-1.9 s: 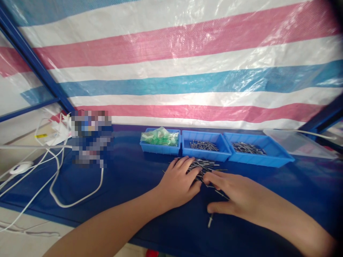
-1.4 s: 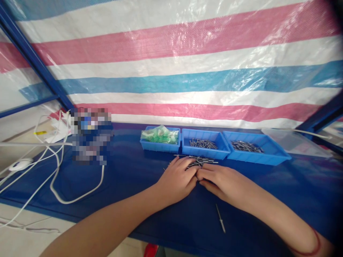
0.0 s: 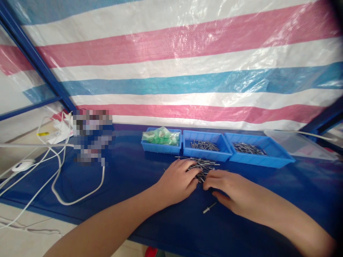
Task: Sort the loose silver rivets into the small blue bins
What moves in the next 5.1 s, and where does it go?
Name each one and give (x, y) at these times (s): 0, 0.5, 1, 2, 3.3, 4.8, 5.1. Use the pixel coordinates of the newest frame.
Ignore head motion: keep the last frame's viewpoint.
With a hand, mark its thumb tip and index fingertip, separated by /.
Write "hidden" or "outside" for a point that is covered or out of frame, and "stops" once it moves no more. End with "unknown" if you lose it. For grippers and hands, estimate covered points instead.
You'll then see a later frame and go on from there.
silver rivet: (210, 208) (219, 215) (219, 215) (219, 215) hidden hidden hidden
silver rivet: hidden hidden hidden (193, 210) (193, 210) (193, 210) (196, 196)
silver rivet: hidden hidden hidden hidden (203, 180) (216, 147) (248, 143)
left hand: (198, 180)/(203, 172) (199, 180)/(204, 171) (198, 179)/(206, 170) (204, 178)/(207, 167) (205, 189)/(201, 187) (200, 176)/(200, 167) (197, 207)/(194, 193)
right hand: (218, 191)/(207, 197) (207, 183)/(200, 188) (209, 180)/(203, 185) (213, 181)/(207, 184) (214, 187)/(218, 194) (226, 154)/(224, 156) (253, 140)/(256, 142)

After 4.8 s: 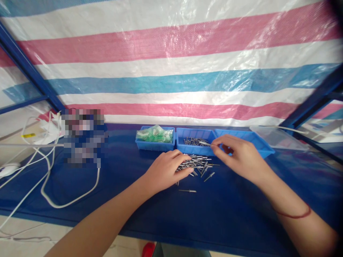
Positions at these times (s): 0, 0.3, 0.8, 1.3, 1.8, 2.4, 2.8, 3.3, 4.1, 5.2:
silver rivet: (188, 191) (189, 191) (189, 174) (188, 160) (190, 156) (231, 136) hidden hidden hidden hidden
silver rivet: (206, 143) (235, 139) hidden hidden hidden hidden hidden hidden hidden hidden
silver rivet: hidden hidden hidden hidden hidden hidden hidden hidden (193, 165) (202, 147)
left hand: (193, 171)/(192, 162) (190, 200)/(187, 187) (189, 168)/(188, 172) (188, 161)/(188, 153) (187, 158)/(188, 157) (193, 172)/(186, 158) (197, 182)/(187, 158) (197, 179)/(194, 162) (198, 172)/(197, 169) (188, 160)/(188, 157)
right hand: (215, 149)/(214, 151) (239, 136)/(242, 137) (203, 162)/(201, 166) (192, 163)/(190, 168) (194, 161)/(195, 161) (235, 134)/(235, 133) (215, 180)/(210, 171) (208, 175)/(202, 174) (199, 167)/(196, 171) (210, 149)/(209, 152)

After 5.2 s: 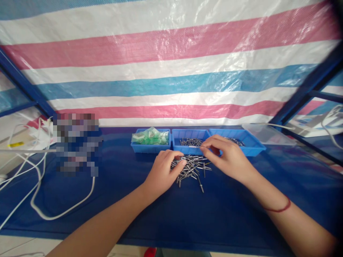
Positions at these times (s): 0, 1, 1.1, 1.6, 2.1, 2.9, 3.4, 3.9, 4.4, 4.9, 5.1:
silver rivet: hidden hidden hidden (191, 160) (190, 163) (222, 139) hidden hidden hidden hidden hidden
left hand: (183, 162)/(184, 159) (177, 181)/(177, 178) (179, 180)/(179, 176) (194, 173)/(191, 174) (190, 170)/(189, 176) (182, 162)/(182, 158) (179, 170)/(181, 168) (183, 172)/(183, 168) (185, 164)/(185, 169) (184, 164)/(183, 164) (184, 164)/(185, 164)
right hand: (205, 149)/(204, 153) (200, 187)/(212, 186) (203, 183)/(212, 184) (192, 162)/(192, 168) (191, 160)/(192, 163) (226, 137)/(226, 140) (207, 160)/(206, 163) (196, 161)/(193, 166) (191, 161)/(191, 160) (191, 161)/(190, 161) (195, 161)/(194, 165)

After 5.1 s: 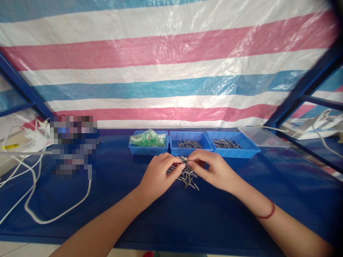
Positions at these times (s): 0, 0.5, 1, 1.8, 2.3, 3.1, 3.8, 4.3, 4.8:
silver rivet: (185, 162) (218, 141) hidden hidden hidden hidden hidden hidden hidden
silver rivet: hidden hidden hidden (188, 167) (189, 164) (236, 138) hidden hidden hidden
left hand: (181, 166)/(182, 167) (178, 166)/(179, 167) (190, 190)/(185, 163) (187, 173)/(191, 174) (186, 171)/(187, 171) (174, 164)/(176, 161) (172, 163)/(178, 161) (171, 164)/(180, 165) (185, 171)/(185, 171)
right hand: (192, 164)/(191, 167) (221, 141)/(222, 142) (199, 170)/(197, 174) (192, 167)/(193, 169) (193, 164)/(194, 167) (240, 134)/(242, 138) (182, 187)/(179, 177) (182, 172)/(178, 172) (185, 163)/(185, 167)

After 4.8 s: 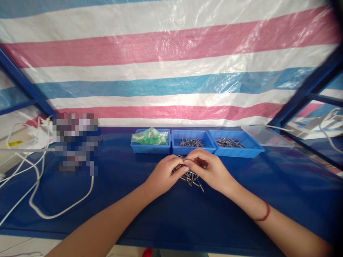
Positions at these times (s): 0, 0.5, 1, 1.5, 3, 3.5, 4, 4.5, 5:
silver rivet: (183, 163) (187, 157) (227, 138) hidden hidden hidden hidden hidden hidden
silver rivet: hidden hidden hidden hidden (189, 164) (188, 161) (188, 157) (234, 140) hidden
left hand: (187, 169)/(186, 169) (182, 161)/(182, 161) (185, 179)/(181, 158) (189, 187)/(182, 158) (186, 167)/(189, 167) (188, 170)/(189, 169) (184, 162)/(184, 161) (188, 177)/(187, 171) (183, 162)/(185, 162)
right hand: (187, 161)/(187, 165) (195, 159)/(193, 163) (229, 138)/(231, 139) (207, 171)/(204, 161) (196, 163)/(188, 165) (191, 160)/(192, 162) (196, 160)/(195, 164) (235, 138)/(240, 143) (191, 168)/(188, 163)

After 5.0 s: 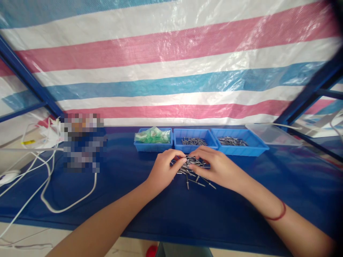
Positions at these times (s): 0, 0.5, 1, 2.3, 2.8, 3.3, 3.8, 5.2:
silver rivet: (186, 157) (188, 157) (188, 159) (218, 140) hidden hidden hidden hidden
silver rivet: hidden hidden hidden hidden hidden (182, 170) (184, 162) (236, 142)
left hand: (185, 160)/(186, 160) (186, 161)/(185, 162) (186, 162)/(188, 162) (171, 184)/(172, 172) (178, 172)/(176, 174) (178, 171)/(177, 174) (181, 163)/(182, 164) (190, 185)/(191, 182)
right hand: (193, 165)/(189, 160) (192, 156)/(192, 158) (190, 158)/(189, 160) (220, 141)/(221, 144) (195, 164)/(196, 166) (189, 173)/(187, 173) (187, 162)/(185, 166) (238, 139)/(242, 143)

